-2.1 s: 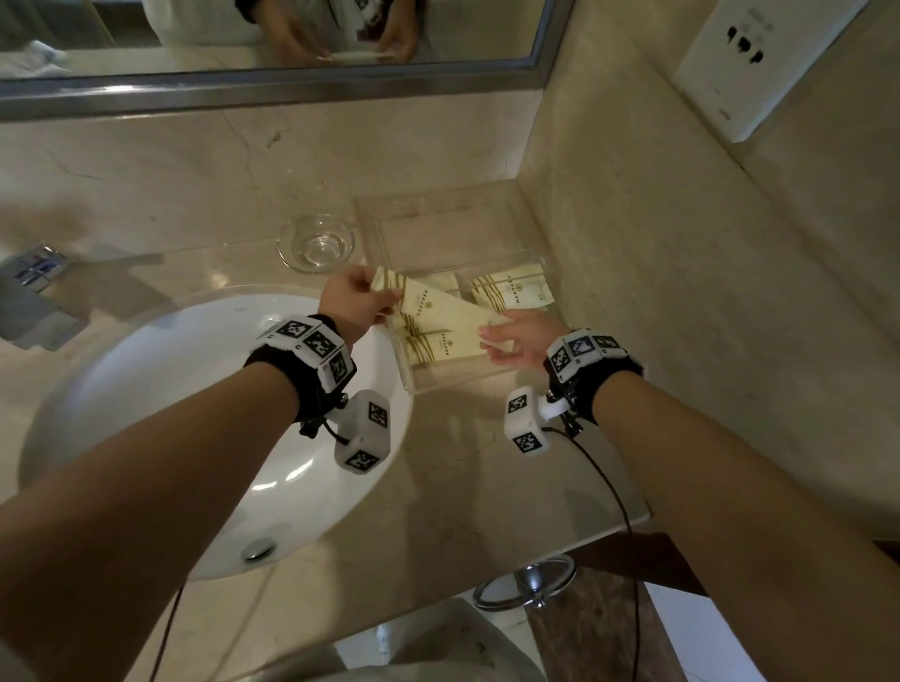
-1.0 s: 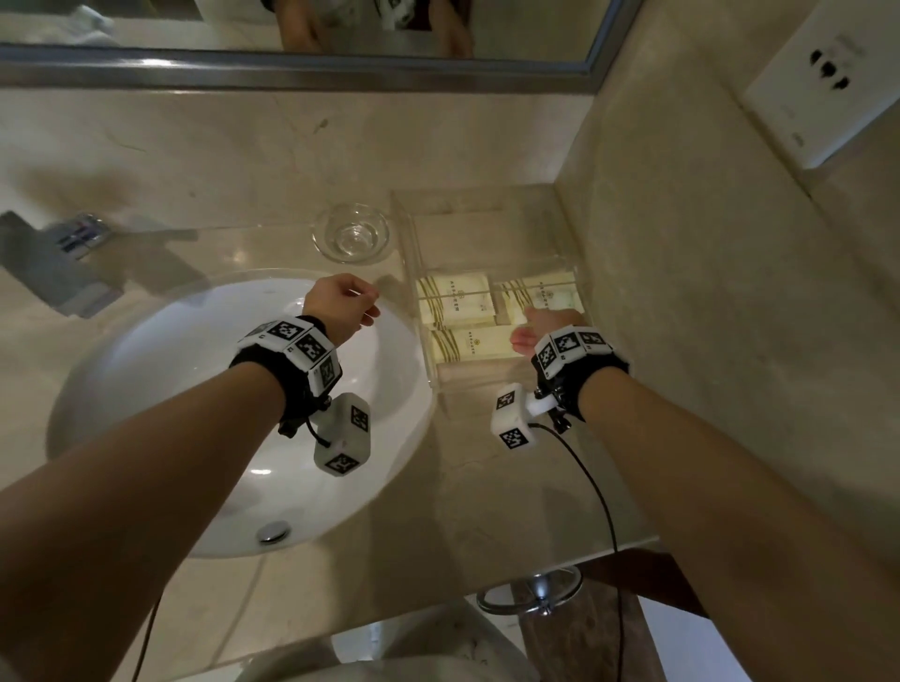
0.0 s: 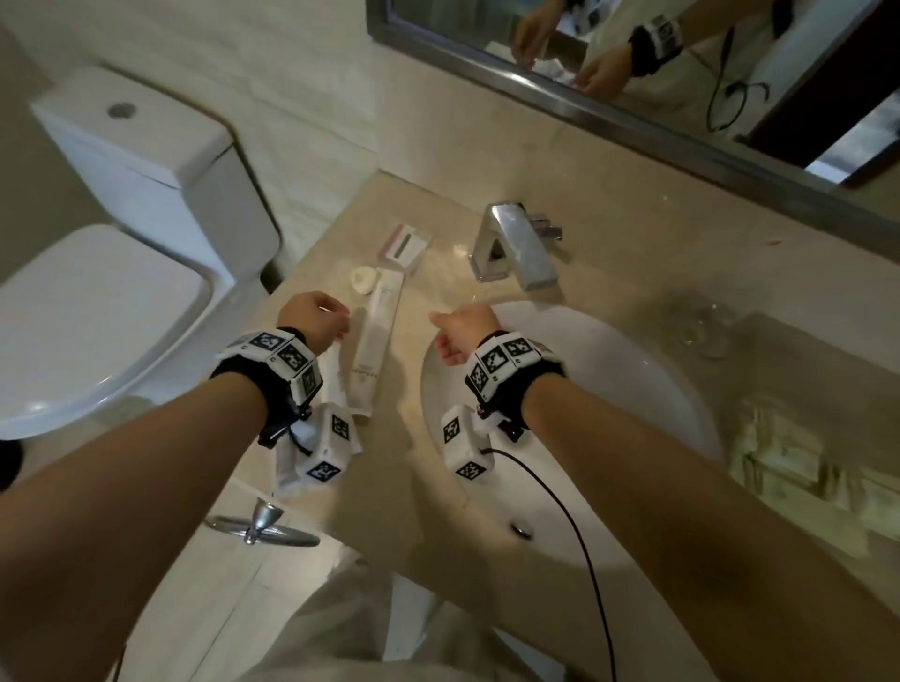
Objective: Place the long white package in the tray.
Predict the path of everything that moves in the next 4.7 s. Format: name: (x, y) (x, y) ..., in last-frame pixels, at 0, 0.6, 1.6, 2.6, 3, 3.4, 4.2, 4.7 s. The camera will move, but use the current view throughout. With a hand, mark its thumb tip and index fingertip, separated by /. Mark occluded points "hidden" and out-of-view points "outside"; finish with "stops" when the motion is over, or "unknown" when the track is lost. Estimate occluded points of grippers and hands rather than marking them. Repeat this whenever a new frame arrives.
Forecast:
long white package: (375, 337) (371, 333) (479, 315) (815, 460) (876, 489) outside outside outside
translucent white comb package: (335, 387) (325, 366) (419, 344) (726, 443) (748, 465) (758, 472) (803, 486) (804, 457)
left hand: (341, 319)/(349, 321) (346, 337)/(314, 316) (413, 297)/(393, 253) (705, 365)/(682, 369) (725, 387)/(721, 386) (731, 395)/(735, 389) (756, 406)/(774, 385) (739, 393)/(717, 356)
right hand: (429, 317)/(438, 325) (362, 329)/(401, 317) (473, 340)/(475, 329) (762, 490)/(765, 492) (898, 496)/(891, 506) outside (897, 537)/outside (771, 493)/(787, 456)

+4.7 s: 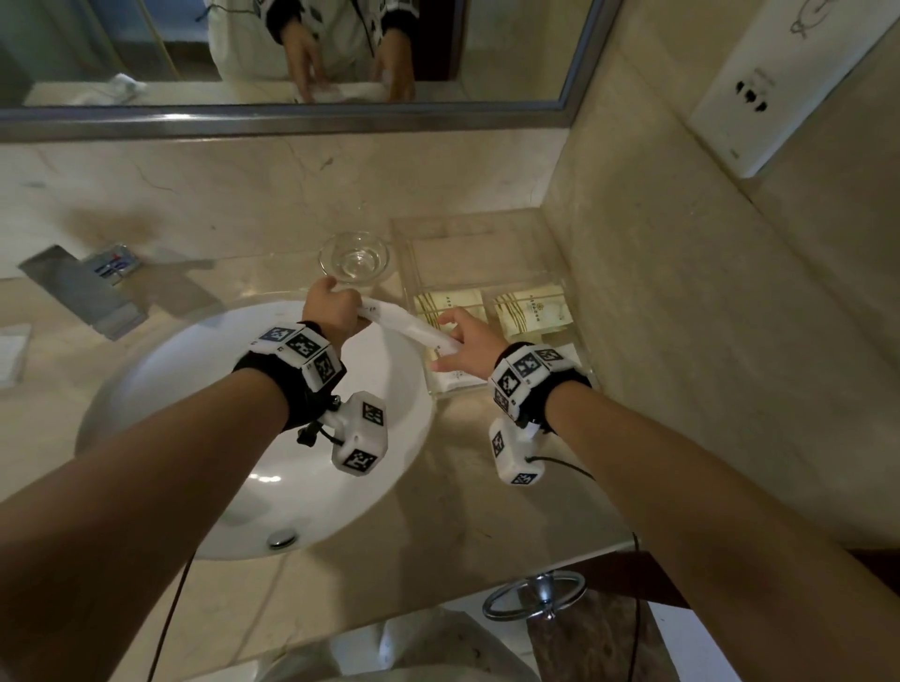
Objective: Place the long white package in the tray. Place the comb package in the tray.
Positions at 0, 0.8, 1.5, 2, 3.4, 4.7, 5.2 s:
translucent white comb package: (408, 326) (449, 320) (496, 337) (498, 369) (458, 375) stops
small white packet with pink stripe: (11, 354) (11, 354) hidden hidden hidden (5, 353) (57, 389)
left hand: (353, 304)/(337, 281) (402, 317)/(398, 330) (418, 317)/(416, 324) (420, 328)/(422, 333) (410, 313)/(418, 317) outside outside
right hand: (429, 365)/(437, 326) (486, 305)/(498, 295) (581, 313)/(559, 315) (580, 344)/(567, 342) (491, 307)/(483, 315) outside outside/(32, 369)

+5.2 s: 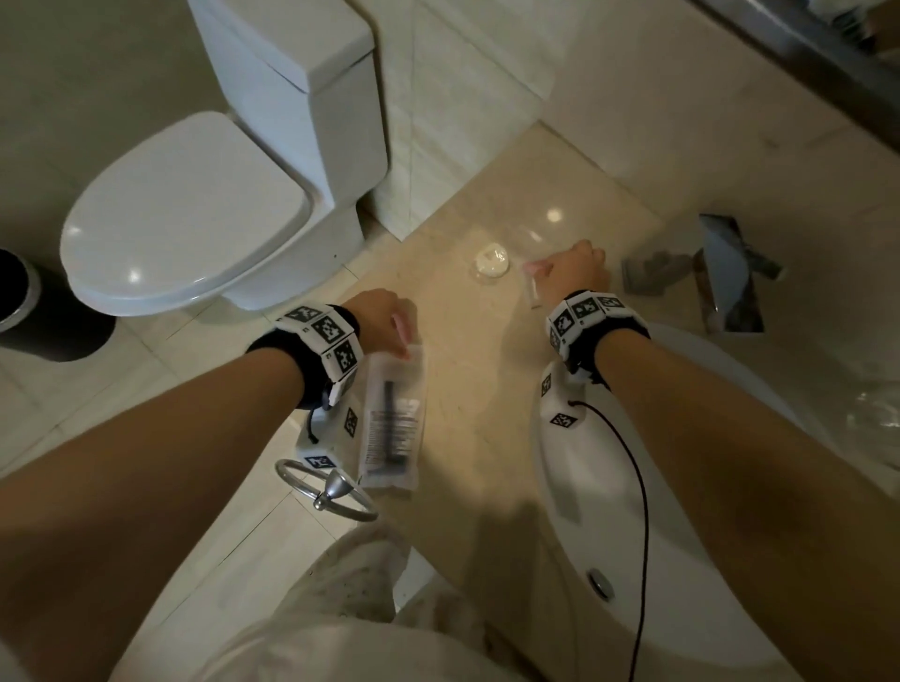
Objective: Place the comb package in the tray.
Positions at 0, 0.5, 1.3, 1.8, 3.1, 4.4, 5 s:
clear razor package: (392, 419) (393, 424) (652, 457) (863, 605) outside outside outside
small white packet with pink stripe: (541, 278) (545, 290) (715, 427) outside hidden hidden hidden
left hand: (411, 354)/(409, 343) (412, 355)/(408, 349) (693, 430)/(701, 424) outside outside outside outside
right hand: (550, 257)/(563, 263) (543, 296)/(577, 274) (748, 411)/(747, 423) outside outside outside outside

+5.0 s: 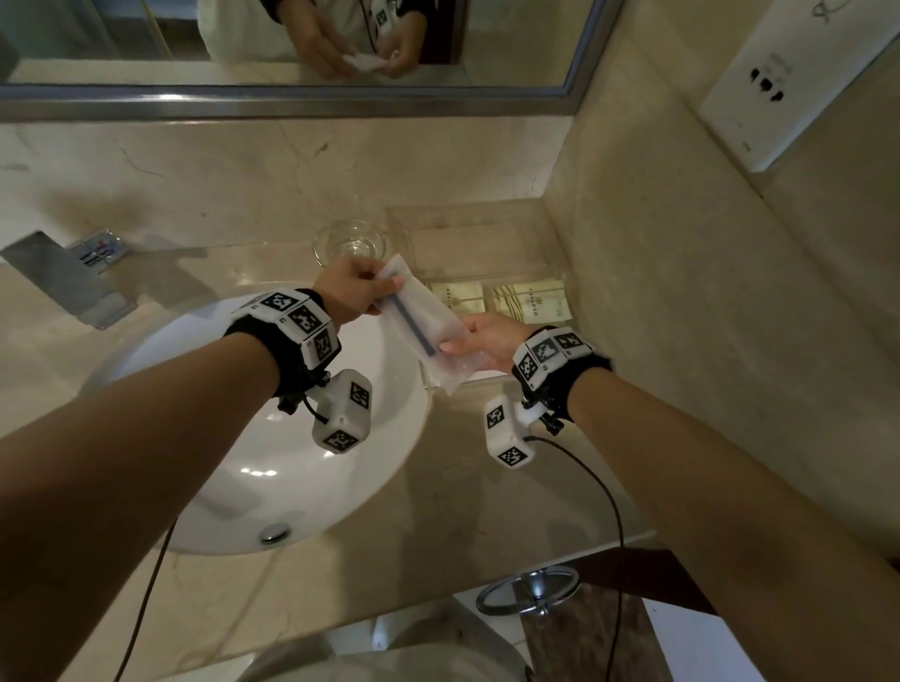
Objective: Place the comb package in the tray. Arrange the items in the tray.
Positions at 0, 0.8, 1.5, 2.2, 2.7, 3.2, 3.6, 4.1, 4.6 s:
clear razor package: (426, 323) (445, 309) (492, 322) (520, 325) (512, 330) (519, 334) stops
left hand: (402, 277)/(397, 276) (428, 322)/(425, 306) (426, 332)/(443, 315) (444, 330)/(452, 325) (440, 326)/(445, 323) (426, 311)/(429, 311) (406, 319)/(429, 311) (442, 312)/(467, 315) (494, 318)/(498, 316)
right hand: (437, 351)/(433, 344) (457, 318)/(453, 306) (526, 310)/(530, 304) (550, 316)/(564, 321) (550, 336)/(541, 315) (505, 307)/(494, 303) (486, 312)/(481, 319) (511, 304)/(499, 305) (528, 322)/(514, 296)

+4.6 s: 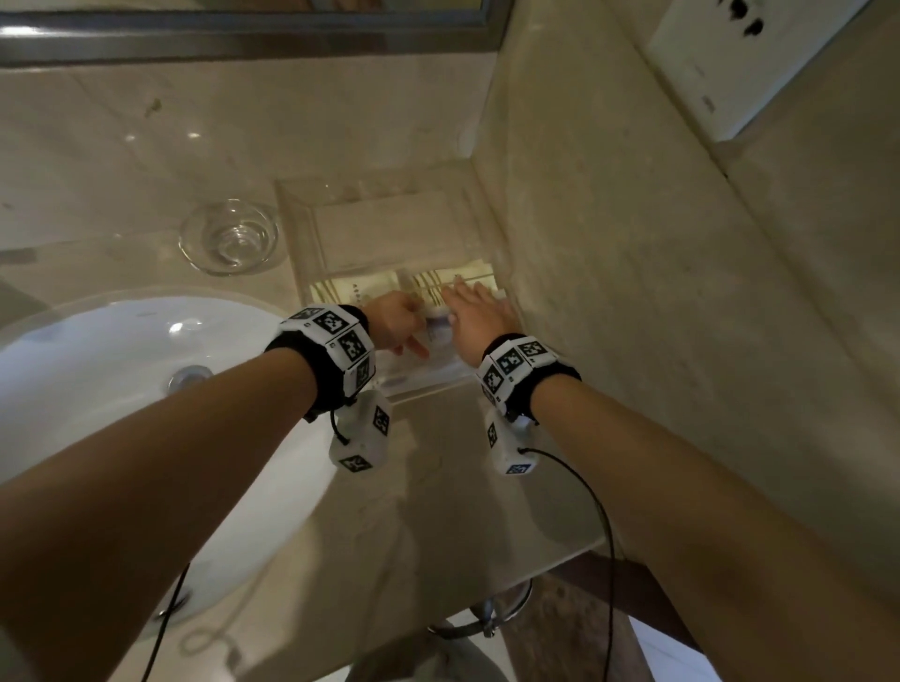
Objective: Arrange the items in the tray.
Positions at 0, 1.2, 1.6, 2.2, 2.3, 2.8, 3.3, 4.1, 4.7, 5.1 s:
clear razor package: (439, 337) (439, 337) (439, 337) (439, 337) (439, 337) (439, 337) (439, 337) (439, 337) (449, 351) (458, 351)
left hand: (416, 318)/(424, 311) (431, 315)/(439, 307) (427, 313)/(438, 307) (440, 321)/(445, 310) (429, 317)/(436, 312) (418, 321)/(424, 312) (425, 318)/(422, 297) (441, 323)/(443, 318) (407, 342)/(414, 342) (425, 340)/(432, 344)
right hand: (460, 316)/(443, 284) (458, 318)/(463, 327) (476, 307)/(474, 289) (455, 318)/(464, 276) (459, 315)/(463, 279) (475, 331)/(457, 332) (475, 318)/(462, 303) (470, 317)/(456, 285) (469, 341)/(475, 351) (479, 347)/(476, 357)

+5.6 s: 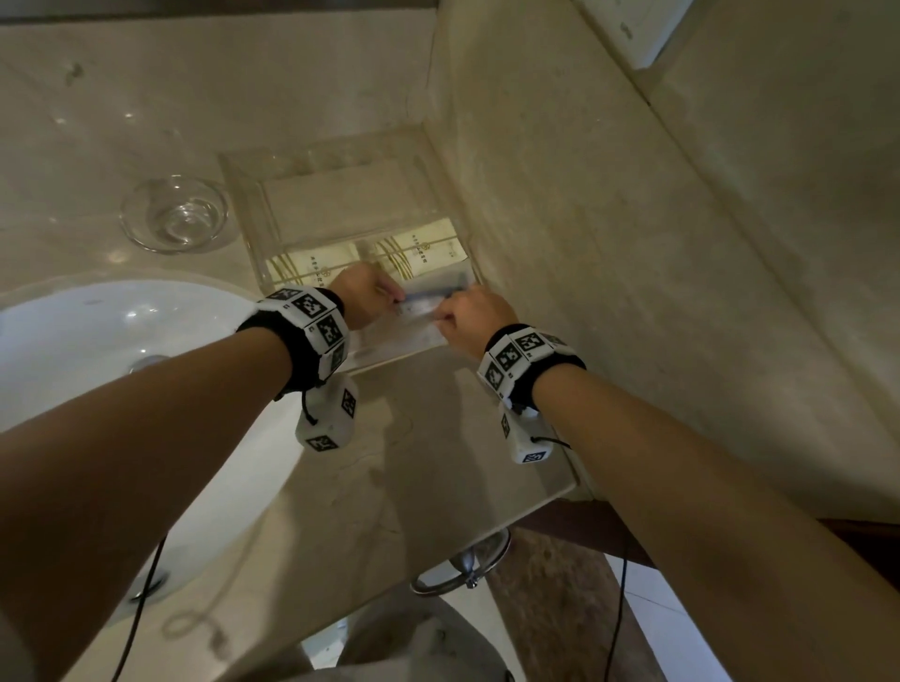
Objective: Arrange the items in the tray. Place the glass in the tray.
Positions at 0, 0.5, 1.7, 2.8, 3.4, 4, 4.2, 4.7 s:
clear razor package: (419, 309) (416, 306) (406, 303) (382, 219) stops
small white packet with pink stripe: hidden hidden (340, 316) (296, 230) stops
clear acrylic tray: (359, 253) (359, 253) (359, 253) (357, 249) (346, 209) stops
left hand: (385, 294)/(402, 299) (369, 339)/(367, 343) (315, 312)/(325, 315) (330, 343)/(332, 247) (319, 283)/(312, 233) (207, 266)/(205, 242) (77, 313)/(90, 312) outside
right hand: (441, 316)/(438, 318) (446, 333)/(455, 332) (431, 314)/(426, 286) (431, 312)/(417, 239) (414, 260)/(407, 220) (282, 247)/(303, 216) (189, 255)/(200, 228) (172, 258)/(154, 267)

